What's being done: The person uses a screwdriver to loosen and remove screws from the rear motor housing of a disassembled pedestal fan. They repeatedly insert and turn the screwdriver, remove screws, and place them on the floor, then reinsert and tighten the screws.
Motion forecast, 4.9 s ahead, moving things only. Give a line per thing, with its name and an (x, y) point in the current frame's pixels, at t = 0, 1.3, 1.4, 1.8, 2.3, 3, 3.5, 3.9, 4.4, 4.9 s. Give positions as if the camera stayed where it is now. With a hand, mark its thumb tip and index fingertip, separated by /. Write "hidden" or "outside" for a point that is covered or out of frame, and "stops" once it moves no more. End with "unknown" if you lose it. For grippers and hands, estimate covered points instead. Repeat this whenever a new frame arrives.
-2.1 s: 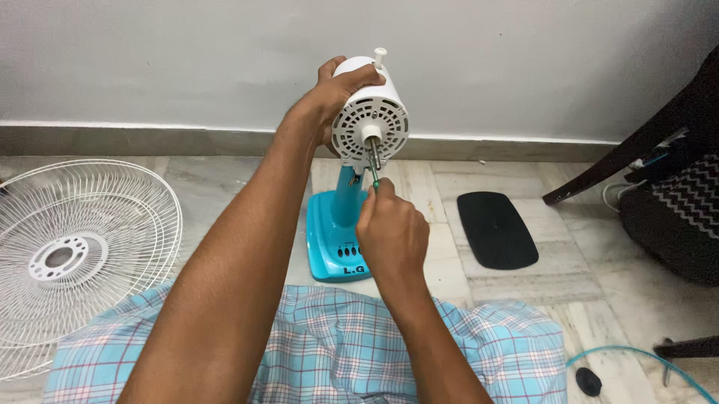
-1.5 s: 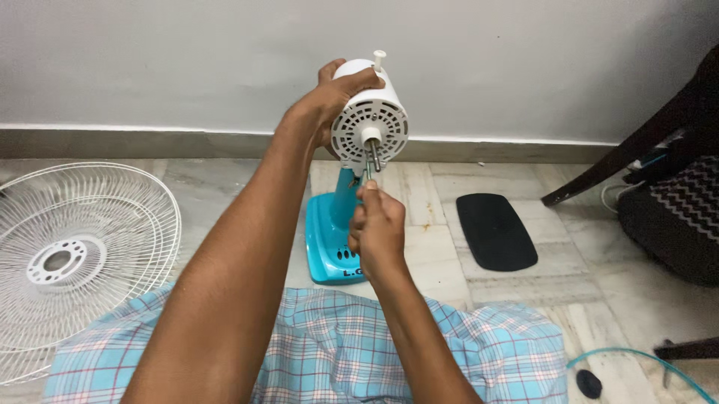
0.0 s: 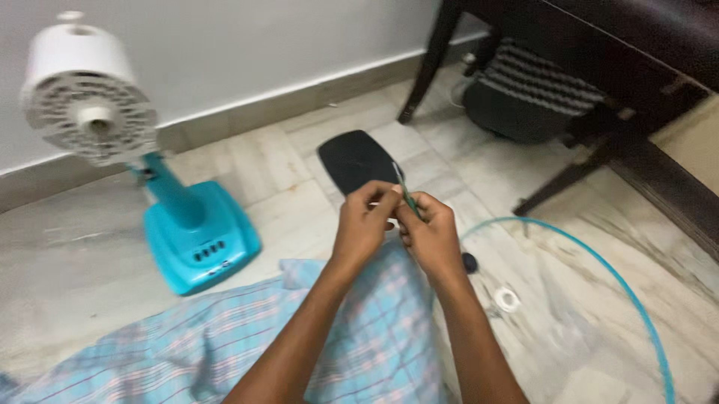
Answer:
green screwdriver: (408, 196) (497, 292) (497, 291) (479, 285) (504, 278) (423, 187) (213, 141) (175, 126) (158, 127) (143, 122)
small metal screw: hidden hidden hidden hidden hidden (389, 198) (164, 161) hidden hidden hidden
left hand: (397, 187)/(402, 193) (460, 292)/(460, 282) (458, 293)/(459, 284) (462, 292)/(461, 286) (483, 282)/(476, 275) (370, 200)/(385, 194) (154, 167)/(158, 149) (32, 152)/outside (159, 163)/outside (157, 144)/outside
right hand: (398, 203)/(395, 212) (482, 298)/(486, 294) (484, 295)/(486, 291) (477, 294)/(478, 290) (487, 281)/(482, 281) (400, 199)/(396, 200) (180, 159)/(176, 165) (131, 130)/(137, 129) (121, 120)/(132, 112) (112, 123)/(123, 122)

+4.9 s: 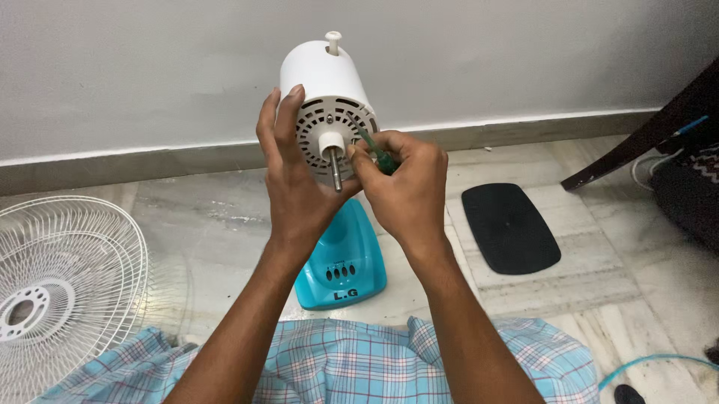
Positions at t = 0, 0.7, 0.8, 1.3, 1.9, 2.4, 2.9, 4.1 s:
green screwdriver: (377, 153) (360, 142) (360, 143) (365, 155) (362, 157) (358, 147) (355, 156) (357, 155)
left hand: (372, 171)/(295, 95) (366, 169)/(288, 95) (369, 167)/(287, 96) (372, 169)/(289, 97) (374, 168)/(288, 97) (374, 168)/(289, 95) (372, 162)/(287, 96) (364, 154)/(281, 98)

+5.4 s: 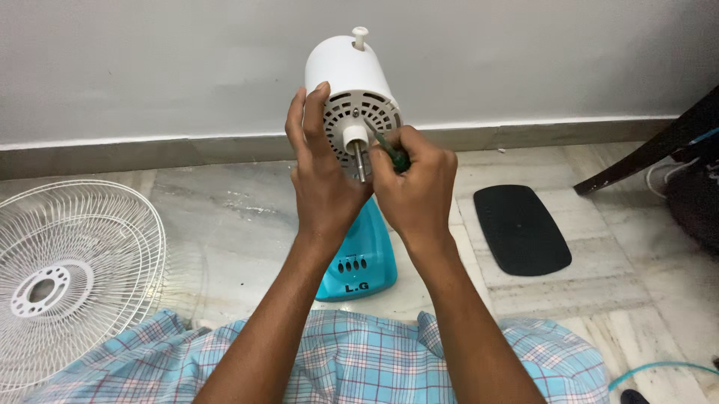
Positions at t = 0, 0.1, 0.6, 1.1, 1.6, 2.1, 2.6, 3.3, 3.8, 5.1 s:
blue and white fan body: (355, 174) (354, 174) (340, 181) (340, 181) (340, 181) (338, 162) (335, 158) (328, 157) stops
green screwdriver: (389, 148) (392, 151) (345, 240) (338, 239) (333, 237) (342, 196) (346, 178) (341, 167) (356, 164) (355, 158)
small metal screw: hidden hidden hidden hidden hidden (324, 157) (332, 140) hidden hidden hidden
left hand: (386, 152)/(318, 87) (392, 158)/(319, 84) (316, 222)/(348, 211) (297, 221)/(333, 211) (273, 209)/(315, 197) (344, 43)/(316, 21) (346, 46)/(334, 57) (345, 52)/(324, 52) stops
right hand: (377, 142)/(380, 149) (381, 145)/(382, 159) (335, 249)/(351, 256) (328, 253)/(334, 251) (313, 238)/(313, 232) (326, 170)/(332, 152) (331, 158)/(340, 136) (328, 145)/(335, 139) (339, 135)/(319, 162) (326, 146)/(325, 160)

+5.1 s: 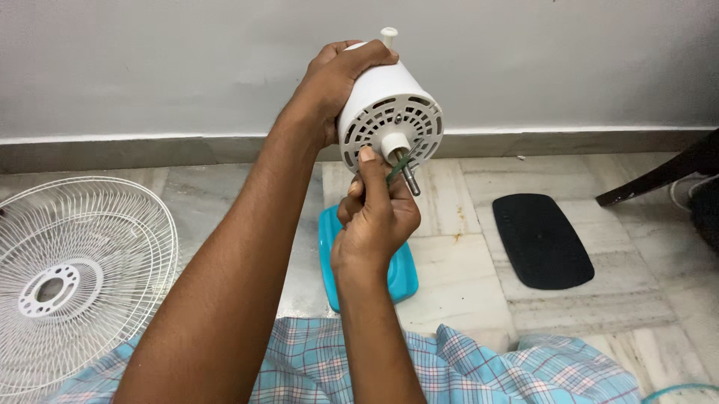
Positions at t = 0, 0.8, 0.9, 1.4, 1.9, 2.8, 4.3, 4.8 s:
blue and white fan body: (355, 165) (355, 166) (355, 167) (356, 168) (357, 168) (361, 175) (443, 289) (395, 285)
green screwdriver: (398, 169) (399, 176) (400, 176) (402, 175) (406, 171) (393, 207) (370, 270) (420, 233)
left hand: (389, 57)/(359, 53) (387, 58)/(358, 54) (386, 60)/(359, 54) (390, 58)/(365, 55) (391, 54)/(362, 49) (355, 111)/(303, 50) (329, 291)/(296, 249) (337, 310)/(328, 225)
right hand: (367, 155)/(365, 170) (370, 154)/(364, 175) (369, 153)/(367, 177) (372, 152)/(366, 179) (373, 151)/(368, 175) (352, 197)/(346, 200) (351, 282)/(354, 283) (395, 241)/(392, 242)

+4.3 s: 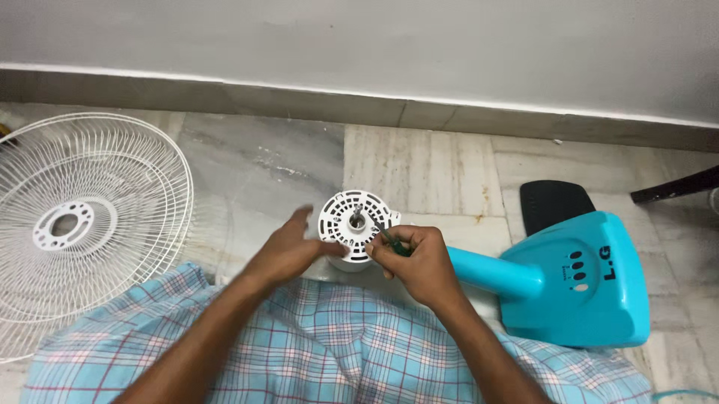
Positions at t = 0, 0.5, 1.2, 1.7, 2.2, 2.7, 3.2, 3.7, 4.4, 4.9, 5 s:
blue and white fan body: (458, 265) (413, 256) (400, 249) (414, 254) (416, 252) (397, 249) (398, 250) (395, 243) (393, 247) stops
green screwdriver: (390, 238) (449, 206) (427, 203) (395, 187) (392, 191) (394, 228) (397, 237) (397, 226) (392, 228) (385, 226) (384, 226)
left hand: (346, 255)/(311, 209) (356, 275)/(352, 188) (332, 275)/(342, 199) (346, 283)/(330, 183) (351, 281)/(332, 181) (345, 278)/(335, 187) (331, 278)/(335, 193) (329, 241)/(330, 199) (317, 245)/(330, 201) (325, 242)/(323, 206) (324, 245)/(323, 204)
right hand: (370, 248)/(371, 250) (421, 211)/(417, 213) (405, 205)/(404, 209) (394, 200)/(401, 200) (392, 200)/(397, 195) (384, 268)/(400, 237) (386, 269)/(404, 246) (367, 275)/(393, 231) (363, 279)/(393, 239) (366, 273)/(387, 233) (368, 271)/(388, 234)

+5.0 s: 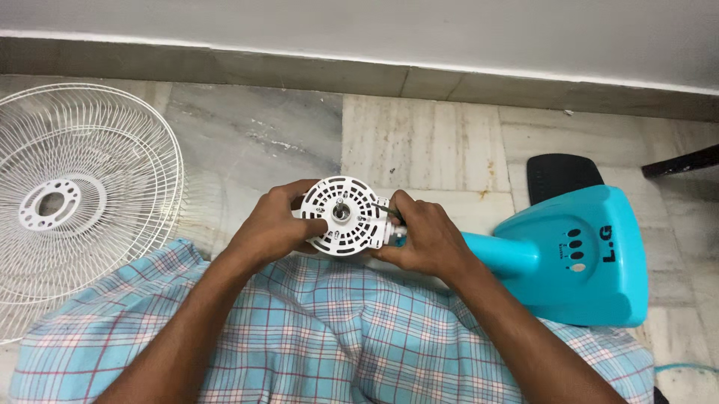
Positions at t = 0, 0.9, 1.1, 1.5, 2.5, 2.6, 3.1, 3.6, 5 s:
blue and white fan body: (398, 235) (463, 248) (437, 238) (444, 244) (413, 239) (413, 238) (405, 239) (402, 236) (396, 242)
green screwdriver: (389, 210) (392, 191) (358, 191) (360, 195) (424, 174) (419, 172) (397, 182) (394, 204) (388, 212)
left hand: (325, 230)/(323, 187) (356, 274)/(334, 175) (345, 268)/(332, 176) (342, 272)/(337, 184) (357, 278)/(332, 175) (358, 278)/(333, 174) (364, 240)/(331, 178) (359, 222)/(337, 191) (320, 186)/(350, 186)
right hand: (371, 257)/(393, 219) (352, 206)/(383, 198) (333, 203)/(353, 205) (346, 216)/(356, 212) (396, 175)/(408, 185) (397, 175)/(407, 185) (388, 189)/(388, 199) (377, 271)/(388, 215) (354, 274)/(379, 210)

